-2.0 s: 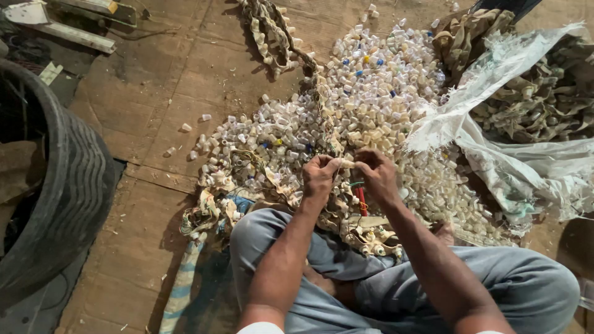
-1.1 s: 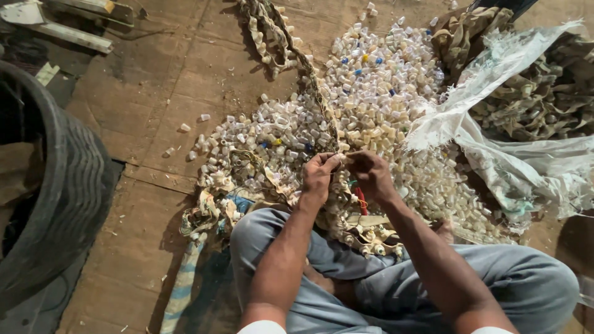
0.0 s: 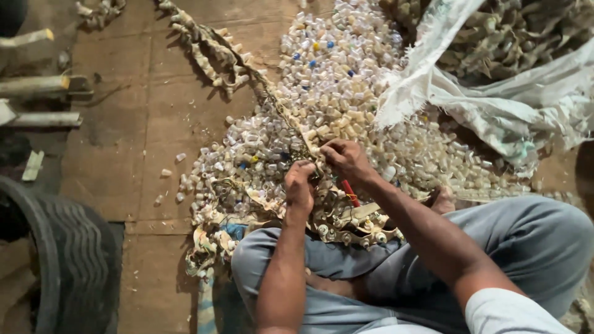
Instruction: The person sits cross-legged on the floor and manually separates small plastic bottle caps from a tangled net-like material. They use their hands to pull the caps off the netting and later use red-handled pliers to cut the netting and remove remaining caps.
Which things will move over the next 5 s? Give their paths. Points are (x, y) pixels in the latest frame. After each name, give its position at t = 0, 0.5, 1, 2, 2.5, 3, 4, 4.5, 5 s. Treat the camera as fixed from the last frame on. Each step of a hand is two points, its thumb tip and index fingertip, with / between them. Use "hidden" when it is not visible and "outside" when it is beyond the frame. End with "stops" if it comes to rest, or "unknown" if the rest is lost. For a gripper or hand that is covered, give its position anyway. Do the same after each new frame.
right hand: (324, 149)/(320, 152) (327, 158)/(327, 167) (330, 145)/(334, 131) (318, 161)/(317, 152) (329, 144)/(329, 133) (321, 159)/(316, 159) (320, 152)/(317, 153) (319, 160)/(316, 156) (319, 157)/(321, 150)

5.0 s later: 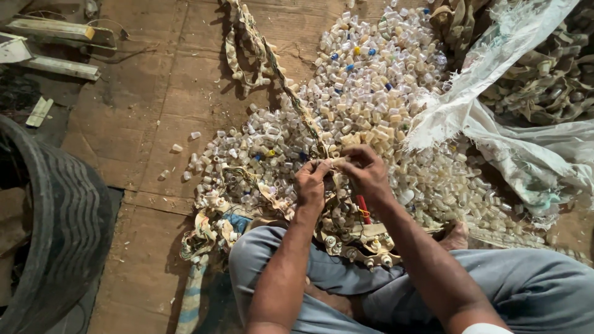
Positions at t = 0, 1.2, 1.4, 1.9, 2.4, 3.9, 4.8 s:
left hand: (326, 161)/(326, 164) (330, 162)/(329, 163) (330, 161)/(330, 164) (335, 168)/(338, 159) (335, 168)/(332, 154) (328, 158)/(330, 157) (330, 160)/(328, 159)
right hand: (342, 163)/(345, 156) (346, 161)/(342, 163) (345, 163)/(343, 161) (348, 152)/(350, 163) (349, 158)/(345, 152) (343, 171)/(335, 161) (355, 167)/(349, 154)

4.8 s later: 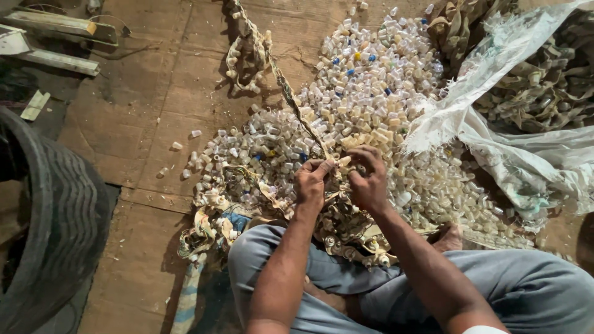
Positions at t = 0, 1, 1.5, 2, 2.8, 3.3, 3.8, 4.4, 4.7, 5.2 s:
left hand: (329, 161)/(327, 161) (333, 161)/(331, 159) (331, 160)/(332, 160) (342, 163)/(330, 145) (333, 160)/(333, 164) (333, 161)/(332, 162) (339, 161)/(338, 163) (335, 163)/(335, 164) (336, 163)/(336, 165) (328, 157)/(330, 157)
right hand: (354, 168)/(349, 155) (345, 158)/(344, 166) (347, 165)/(343, 159) (357, 146)/(360, 135) (346, 161)/(344, 159) (352, 153)/(353, 147) (347, 152)/(346, 156) (348, 162)/(348, 146) (367, 151)/(362, 148) (342, 152)/(340, 153)

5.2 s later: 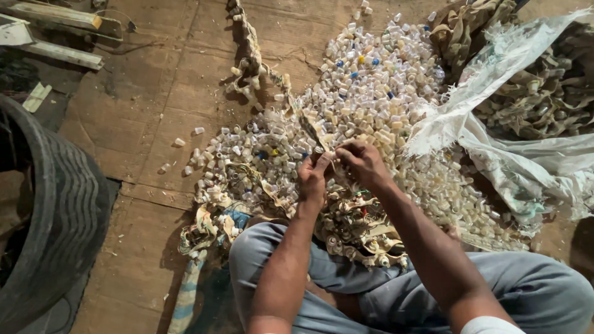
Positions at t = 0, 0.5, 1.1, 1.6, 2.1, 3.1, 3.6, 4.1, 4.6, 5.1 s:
left hand: (326, 156)/(329, 156) (331, 158)/(331, 159) (332, 162)/(330, 158) (329, 159)/(332, 161) (331, 163)/(331, 168) (328, 160)/(330, 163) (330, 160)/(330, 163) (326, 159)/(326, 162) (327, 160)/(327, 164) (332, 174)/(337, 171)
right hand: (341, 151)/(339, 152) (344, 160)/(341, 155) (364, 151)/(366, 137) (344, 157)/(342, 156) (347, 159)/(346, 161) (344, 159)/(344, 164) (362, 162)/(356, 156) (343, 153)/(343, 160) (342, 164)/(340, 155) (351, 157)/(346, 153)

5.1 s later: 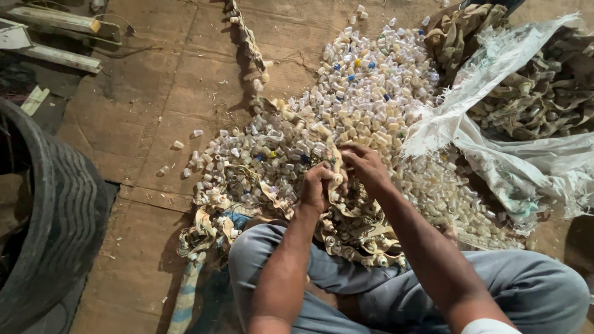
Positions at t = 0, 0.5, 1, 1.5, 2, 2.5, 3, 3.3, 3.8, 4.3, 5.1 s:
tangled beige netting strip with caps: (335, 165) (336, 160) (332, 160) stops
left hand: (330, 174)/(335, 171) (335, 163)/(334, 163) (331, 159)/(333, 161) (329, 157)/(330, 159) (329, 157)/(329, 160) (330, 160)/(324, 160) (335, 163)/(328, 161) (329, 156)/(324, 157) (326, 156)/(323, 155) (329, 160)/(324, 151) (330, 165)/(331, 151)
right hand: (348, 158)/(343, 153) (346, 164)/(343, 160) (338, 167)/(344, 153) (351, 162)/(345, 163) (343, 153)/(340, 156) (340, 161)/(337, 158) (348, 147)/(352, 140) (338, 157)/(340, 160) (342, 156)/(341, 152) (348, 161)/(350, 149) (345, 155)/(339, 149)

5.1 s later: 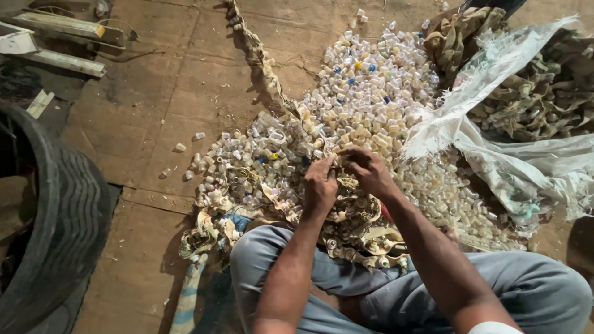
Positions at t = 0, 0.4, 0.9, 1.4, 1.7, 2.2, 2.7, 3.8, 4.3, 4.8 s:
left hand: (331, 169)/(332, 155) (332, 168)/(332, 155) (330, 167)/(331, 152) (314, 164)/(317, 157) (327, 157)/(326, 157) (325, 157)/(326, 159) (321, 165)/(330, 167) (328, 159)/(329, 158) (326, 167)/(332, 165) (331, 159)/(333, 165)
right hand: (345, 159)/(340, 153) (344, 161)/(341, 159) (348, 160)/(340, 156) (340, 145)/(339, 158) (337, 161)/(334, 159) (337, 163)/(337, 154) (354, 152)/(351, 147) (341, 161)/(340, 158) (344, 150)/(341, 157) (346, 157)/(345, 169)

